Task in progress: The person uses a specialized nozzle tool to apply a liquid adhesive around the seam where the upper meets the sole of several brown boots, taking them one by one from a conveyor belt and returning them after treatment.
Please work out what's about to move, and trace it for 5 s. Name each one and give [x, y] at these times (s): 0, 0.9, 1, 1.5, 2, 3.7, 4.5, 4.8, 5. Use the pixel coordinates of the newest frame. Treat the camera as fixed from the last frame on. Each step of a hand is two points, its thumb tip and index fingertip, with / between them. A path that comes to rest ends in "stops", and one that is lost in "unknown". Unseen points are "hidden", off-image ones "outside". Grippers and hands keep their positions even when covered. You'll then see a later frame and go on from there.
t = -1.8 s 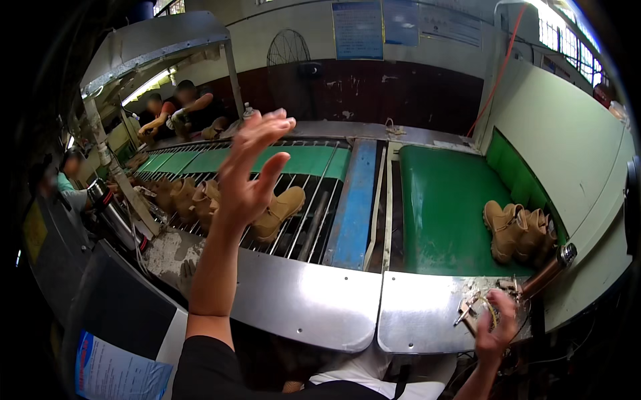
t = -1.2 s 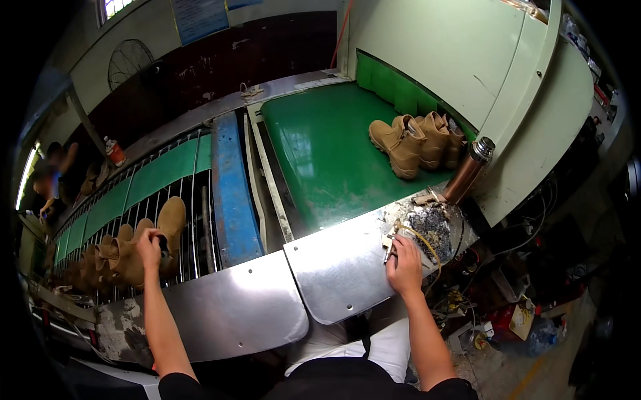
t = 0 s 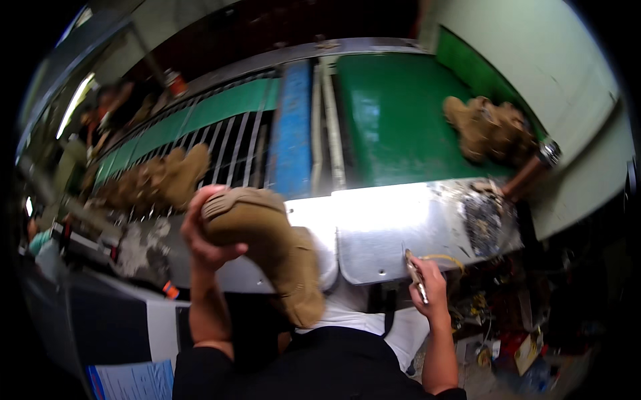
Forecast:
metal adhesive nozzle tool: [416, 276] [351, 255] [347, 267] [352, 273] [325, 267] [376, 302] [452, 262] [441, 242] [447, 243]
brown suede boot: [272, 250] [285, 226] [282, 227] [271, 246] [249, 247] [287, 262] [298, 245] [393, 148] [438, 128]
left hand: [245, 248]/[217, 186] [255, 180]/[264, 150] [247, 182]/[257, 151] [207, 198]/[216, 184] [205, 275]/[215, 272] [340, 264]/[375, 279] [238, 227]/[244, 224] [358, 112]/[360, 113] [423, 110]/[419, 106]
right hand: [415, 282]/[413, 259] [341, 262]/[337, 235] [340, 271]/[336, 247] [347, 280]/[342, 258] [320, 270]/[319, 249] [365, 306]/[371, 283] [444, 252]/[458, 237] [435, 245]/[453, 229] [439, 246]/[458, 232]

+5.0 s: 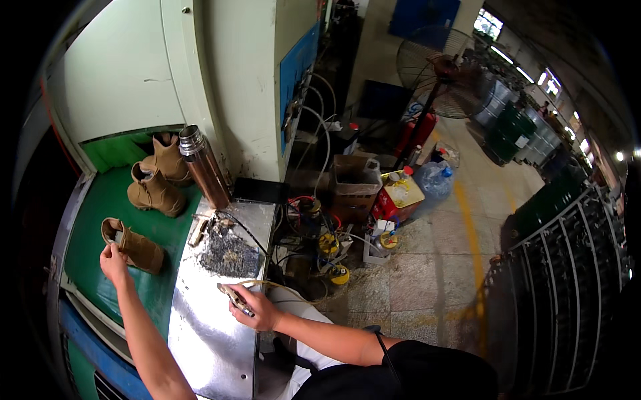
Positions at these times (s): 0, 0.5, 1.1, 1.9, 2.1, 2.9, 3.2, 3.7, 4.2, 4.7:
metal adhesive nozzle tool: [236, 299] [240, 297] [243, 296] [245, 299] [234, 349] outside outside outside outside outside
right hand: [237, 310]/[229, 284] [237, 308]/[231, 284] [239, 307]/[230, 284] [242, 311]/[230, 291] [236, 357]/[217, 344] outside outside outside outside outside

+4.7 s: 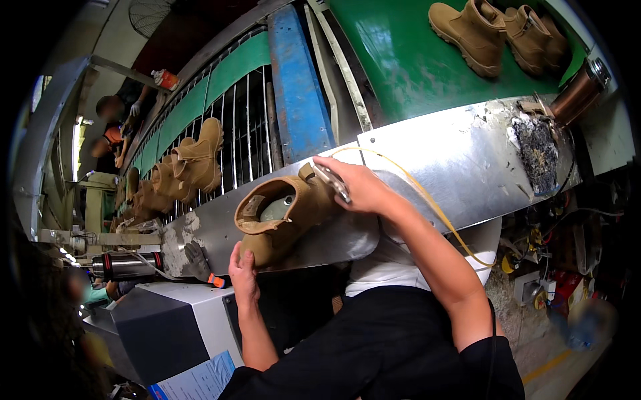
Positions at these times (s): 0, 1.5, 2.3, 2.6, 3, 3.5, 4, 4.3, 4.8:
metal adhesive nozzle tool: [332, 181] [371, 233] [436, 247] [429, 257] [457, 235] [498, 191] [496, 188] [491, 175] [467, 165]
brown suede boot: [283, 215] [304, 216] [317, 218] [317, 220] [318, 225] [322, 223] [437, 35] [440, 29] [440, 29]
left hand: [249, 249]/[241, 242] [297, 273]/[323, 272] [365, 242]/[406, 253] [378, 219]/[422, 229] [356, 312]/[371, 262] [260, 205]/[260, 219] [433, 29]/[436, 35] [437, 186]/[440, 175] [326, 190]/[323, 170]
right hand: [339, 193]/[318, 156] [361, 237]/[353, 213] [425, 257]/[415, 235] [418, 262]/[419, 233] [448, 237]/[454, 210] [489, 193]/[499, 169] [486, 191]/[497, 166] [473, 183]/[498, 154] [466, 303]/[465, 279]

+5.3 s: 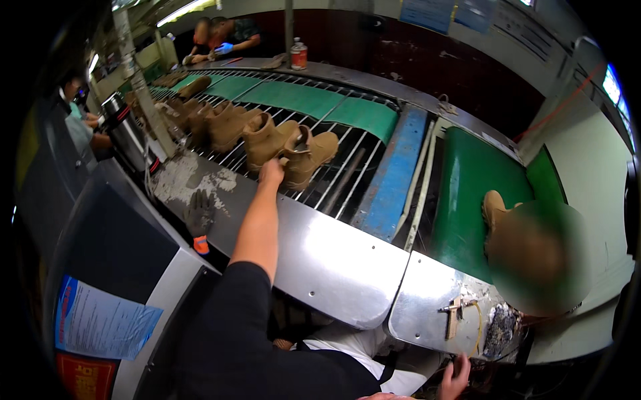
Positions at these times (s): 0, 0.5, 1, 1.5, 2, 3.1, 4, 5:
metal adhesive nozzle tool: [455, 313] [449, 300] [451, 314] [448, 315] [434, 326] [445, 300] [399, 327] [379, 316]
brown suede boot: [307, 156] [284, 149] [332, 179] [358, 262] [353, 270] [398, 279] [344, 261] [337, 266]
left hand: [276, 166]/[275, 166] [298, 125]/[296, 124] [296, 215]/[305, 209] [370, 293]/[399, 268] [348, 263]/[355, 210] [420, 242]/[423, 207] [338, 183]/[345, 175] [294, 298]/[304, 310]
right hand: [447, 365]/[460, 353] [438, 318]/[456, 310] [440, 323]/[457, 317] [438, 325]/[455, 319] [421, 334]/[442, 322] [433, 305]/[445, 276] [390, 335]/[396, 312] [371, 315]/[378, 299]

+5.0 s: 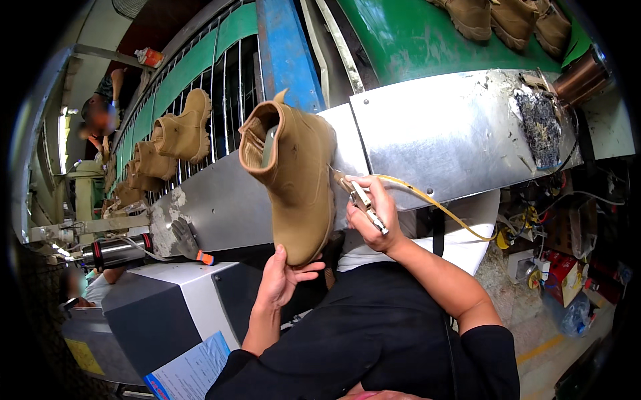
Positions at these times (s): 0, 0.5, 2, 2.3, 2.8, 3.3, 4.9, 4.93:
metal adhesive nozzle tool: [363, 203] [401, 223] [505, 142] [497, 143] [499, 137] [523, 142] [515, 145] [513, 144]
brown suede boot: [293, 178] [306, 172] [307, 185] [310, 131] [443, 4] stops
brown suede boot: [184, 128] [184, 128] [184, 128] [184, 128] [184, 128] [184, 128] [267, 175] [269, 176]
left hand: [277, 243]/[304, 241] [323, 229]/[362, 233] [233, 197]/[235, 189] [242, 114]/[253, 110] [482, 50]/[484, 42] outside [338, 170]/[333, 130] [338, 168]/[332, 131]
right hand: [355, 206]/[351, 182] [394, 232]/[386, 208] [492, 146]/[493, 127] [484, 142]/[487, 122] [488, 137]/[491, 119] [515, 145]/[518, 123] [509, 142]/[513, 117] [508, 141]/[512, 116]

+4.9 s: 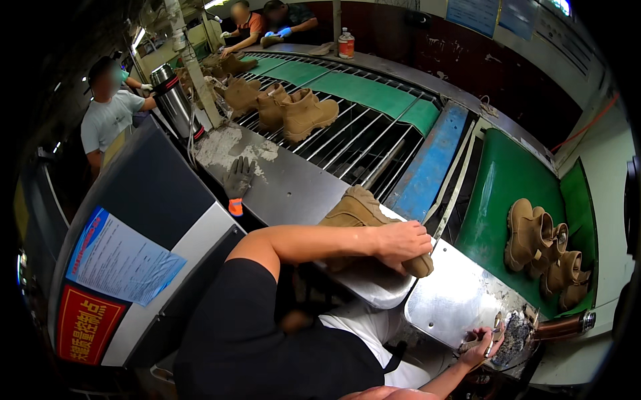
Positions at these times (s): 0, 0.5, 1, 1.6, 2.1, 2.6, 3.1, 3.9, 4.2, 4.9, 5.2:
metal adhesive nozzle tool: [490, 338] [489, 341] [465, 291] [438, 292] [424, 308] [409, 289] [395, 296] [422, 337] [417, 324] [490, 344] [489, 342]
brown suede boot: [371, 230] [407, 257] [422, 256] [415, 243] [388, 238] [362, 226] [385, 241] [378, 245] [366, 251] [384, 254] [375, 235]
left hand: [404, 268]/[426, 249] [403, 236]/[414, 187] [442, 227]/[452, 190] [435, 186]/[439, 167] [388, 160]/[391, 155] [307, 208]/[313, 214] [334, 261]/[343, 276] [399, 291]/[408, 317] [420, 279]/[431, 304] [357, 205]/[363, 206] [364, 185]/[362, 189]
right hand: [490, 334]/[502, 324] [484, 334]/[497, 324] [453, 297]/[470, 269] [430, 298]/[441, 279] [416, 311]/[426, 296] [403, 285]/[414, 273] [387, 294]/[397, 280] [412, 335]/[422, 321] [408, 321]/[426, 309] [488, 340]/[498, 329] [487, 340]/[497, 329]

